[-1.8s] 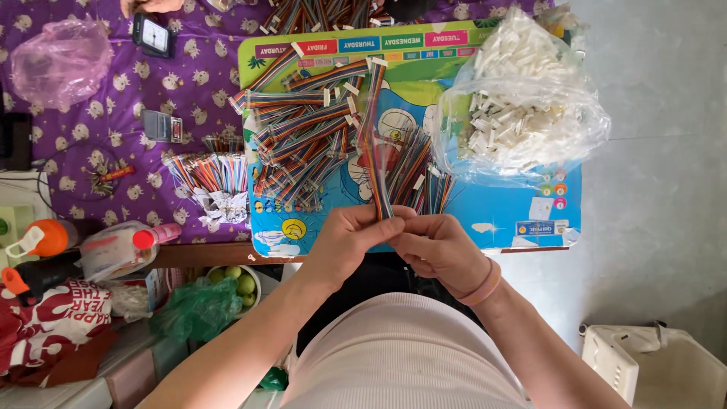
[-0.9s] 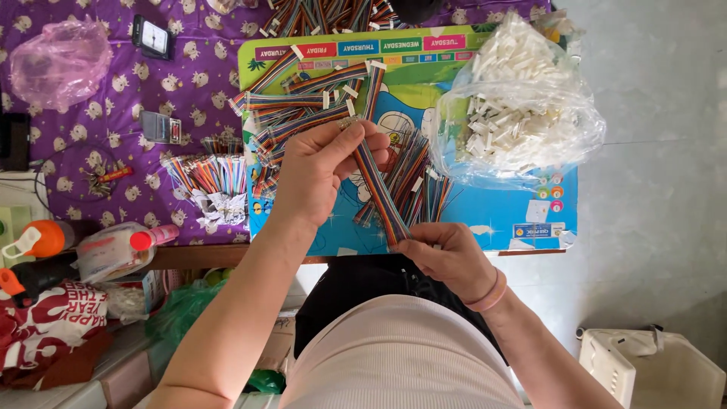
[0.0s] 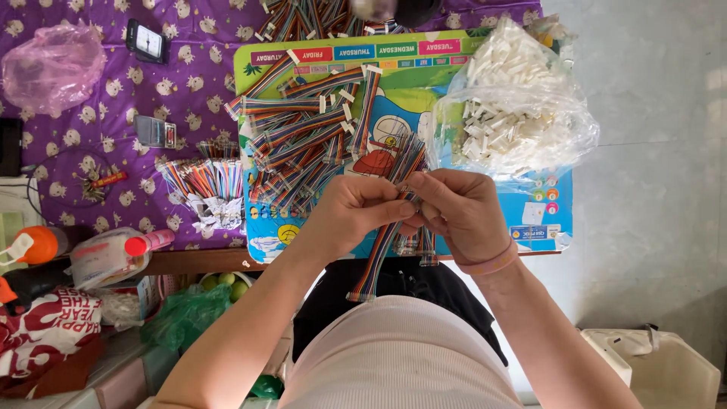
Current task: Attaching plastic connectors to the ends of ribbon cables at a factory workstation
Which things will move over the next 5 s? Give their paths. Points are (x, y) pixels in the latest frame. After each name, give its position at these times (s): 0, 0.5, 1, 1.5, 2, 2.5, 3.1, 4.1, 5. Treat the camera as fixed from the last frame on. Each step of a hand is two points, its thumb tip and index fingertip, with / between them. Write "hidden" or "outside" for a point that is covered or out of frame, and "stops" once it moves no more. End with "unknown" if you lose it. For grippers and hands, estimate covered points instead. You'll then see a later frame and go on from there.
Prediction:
rainbow ribbon cable: (382, 247) (369, 241) (358, 239) (362, 243) (353, 249) (356, 245) (350, 240) (356, 248) (359, 248)
handful of white plastic connectors: hidden hidden (437, 214) hidden hidden hidden (464, 221) (457, 228) (455, 231)
white plastic connector: hidden hidden (423, 183) (403, 208) (418, 225) (420, 224) (423, 226) (420, 235) (422, 239)
left hand: (417, 210)/(413, 220) (407, 200)/(413, 206) (401, 217)/(406, 224) (408, 230)/(411, 237) (405, 242)/(402, 252) (409, 239)/(405, 250) (408, 236)/(406, 247) (405, 244)/(405, 256) (406, 245)/(405, 258)
right hand: (412, 176)/(407, 199) (414, 175)/(403, 181) (428, 189)/(409, 179) (414, 206)/(408, 208) (427, 233)/(416, 225) (430, 235)/(418, 223) (433, 234)/(423, 222) (425, 245)/(419, 234) (425, 248)/(423, 242)

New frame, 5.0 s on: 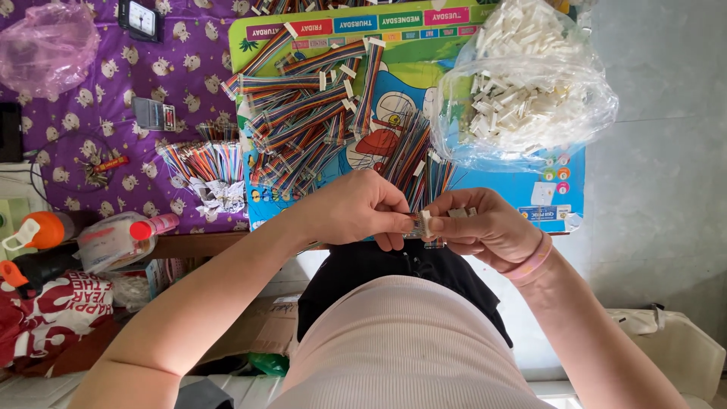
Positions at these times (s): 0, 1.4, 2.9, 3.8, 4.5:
rainbow ribbon cable: (361, 231) (356, 236) (359, 221) (358, 204) (350, 196)
handful of white plastic connectors: (461, 212) (455, 216) (450, 205) (455, 194) (455, 194)
white plastic connector: (426, 222) (415, 219) (415, 210) (421, 195) (421, 193)
left hand: (410, 227)/(409, 241) (405, 218)/(405, 241) (398, 197)/(395, 214) (408, 183)/(397, 198) (399, 196)/(386, 199)
right hand: (430, 231)/(428, 224) (416, 226)/(412, 217) (416, 217)/(414, 213) (423, 204)/(421, 200) (424, 202)/(422, 199)

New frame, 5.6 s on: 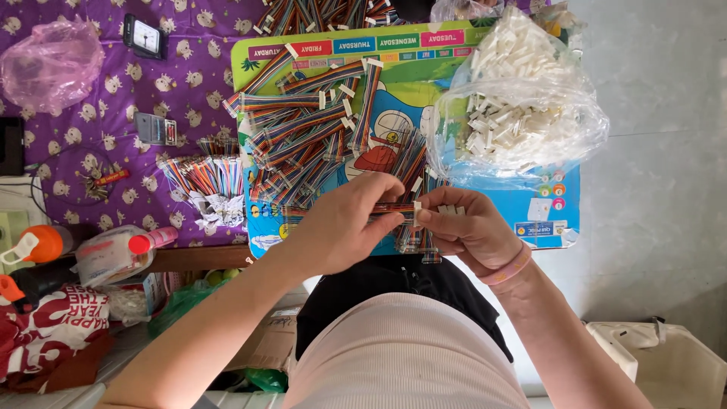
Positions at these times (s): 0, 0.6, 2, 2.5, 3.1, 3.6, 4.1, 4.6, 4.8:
rainbow ribbon cable: hidden hidden (389, 181) (404, 200) (368, 170) (380, 181) (378, 239) (375, 246) (371, 247)
left hand: (400, 216)/(394, 209) (400, 213)/(386, 227) (391, 207)/(383, 192) (408, 218)/(415, 223) (401, 187)/(411, 179) (385, 156)/(396, 152) (410, 193)/(413, 204) (414, 206)/(416, 214) (413, 207)/(413, 219)
right hand: (417, 218)/(417, 214) (412, 218)/(412, 212) (396, 210)/(388, 209) (415, 224)/(415, 235) (405, 225)/(402, 230) (418, 238)/(420, 244) (407, 175)/(396, 174) (413, 175)/(406, 190) (414, 170)/(404, 189)

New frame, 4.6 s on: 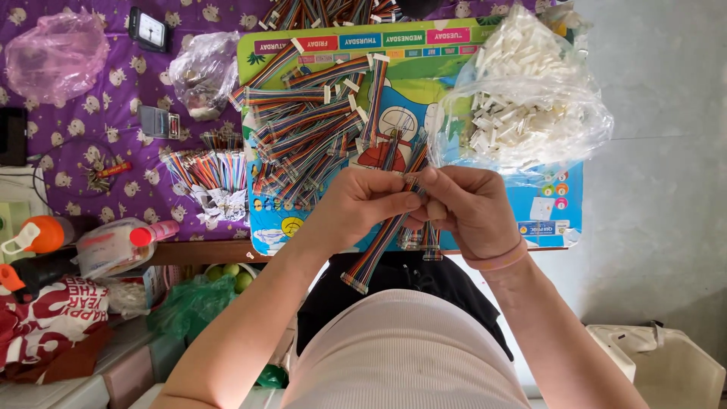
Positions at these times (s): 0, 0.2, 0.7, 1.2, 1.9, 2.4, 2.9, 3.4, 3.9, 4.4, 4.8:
rainbow ribbon cable: (381, 240) (377, 241) (375, 238) (372, 245) (363, 224) (363, 235) (362, 242) (358, 249) (351, 245) stops
handful of white plastic connectors: hidden hidden hidden hidden (428, 203) (437, 215) hidden hidden hidden hidden hidden
white plastic connector: hidden hidden hidden hidden hidden (420, 201) (408, 218) (409, 228) stops
left hand: (420, 201)/(422, 208) (420, 201)/(420, 213) (414, 205)/(416, 207) (415, 209)/(415, 217) (396, 197)/(404, 204) (400, 218)/(405, 227) (411, 235)/(412, 243) (409, 255)/(410, 260) (401, 246)/(398, 253) (399, 240)/(398, 250) (397, 238)/(396, 249)
right hand: (420, 170)/(413, 185) (421, 165)/(410, 184) (424, 170)/(418, 192) (415, 174)/(407, 193) (434, 200)/(410, 174) (418, 208)/(406, 190) (415, 227)/(407, 213) (414, 239)/(408, 231) (424, 237)/(415, 226) stops

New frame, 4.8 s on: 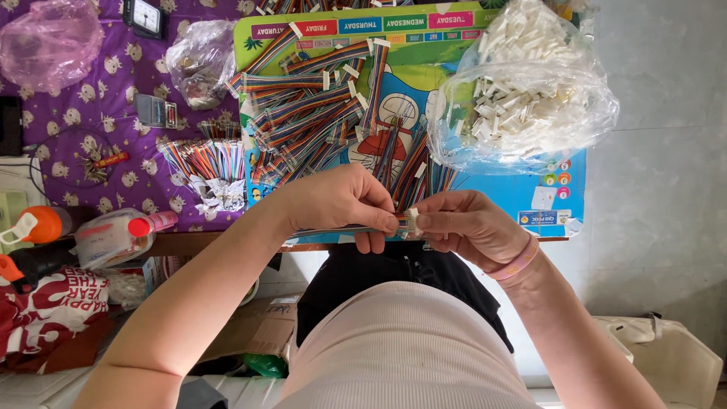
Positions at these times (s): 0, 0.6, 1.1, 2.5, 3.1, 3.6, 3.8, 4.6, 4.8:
rainbow ribbon cable: (348, 231) (345, 238) (350, 234) (358, 221) (321, 116) (328, 91) stops
handful of white plastic connectors: hidden hidden (437, 224) (444, 210) (473, 202) hidden hidden hidden hidden
white plastic connector: (413, 217) (410, 219) (404, 223) (411, 205) (385, 129) (363, 63) stops
left hand: (396, 225)/(395, 236) (393, 231)/(393, 240) (397, 233)/(392, 246) (406, 213)/(392, 233) (362, 122)/(365, 90) (368, 188)/(363, 186) (369, 190)/(363, 193) (412, 195)/(421, 201) (417, 195)/(421, 192)
right hand: (422, 223)/(414, 216) (415, 225)/(409, 220) (401, 225)/(400, 219) (409, 212)/(412, 208) (464, 163)/(448, 173) (412, 200)/(404, 207) (405, 207)/(400, 210) (408, 214)/(403, 228) (402, 213)/(399, 229)

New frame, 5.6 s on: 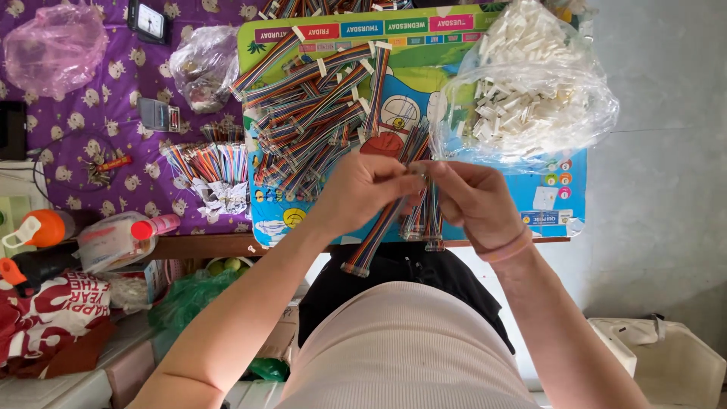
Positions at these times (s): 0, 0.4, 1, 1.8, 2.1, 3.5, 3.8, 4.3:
rainbow ribbon cable: (382, 225) (383, 229) (377, 233) (367, 223) (357, 223) (353, 236) stops
left hand: (428, 184)/(421, 199) (423, 195)/(419, 203) (422, 199)/(416, 207) (410, 193)/(411, 197) (400, 200)/(402, 204) (405, 232)/(403, 236) stops
right hand: (432, 163)/(415, 175) (422, 164)/(418, 187) (418, 170)/(415, 187) (438, 161)/(410, 167) (434, 194)/(419, 176) (423, 224)/(417, 218) (420, 223)/(411, 218) (415, 227)/(410, 220)

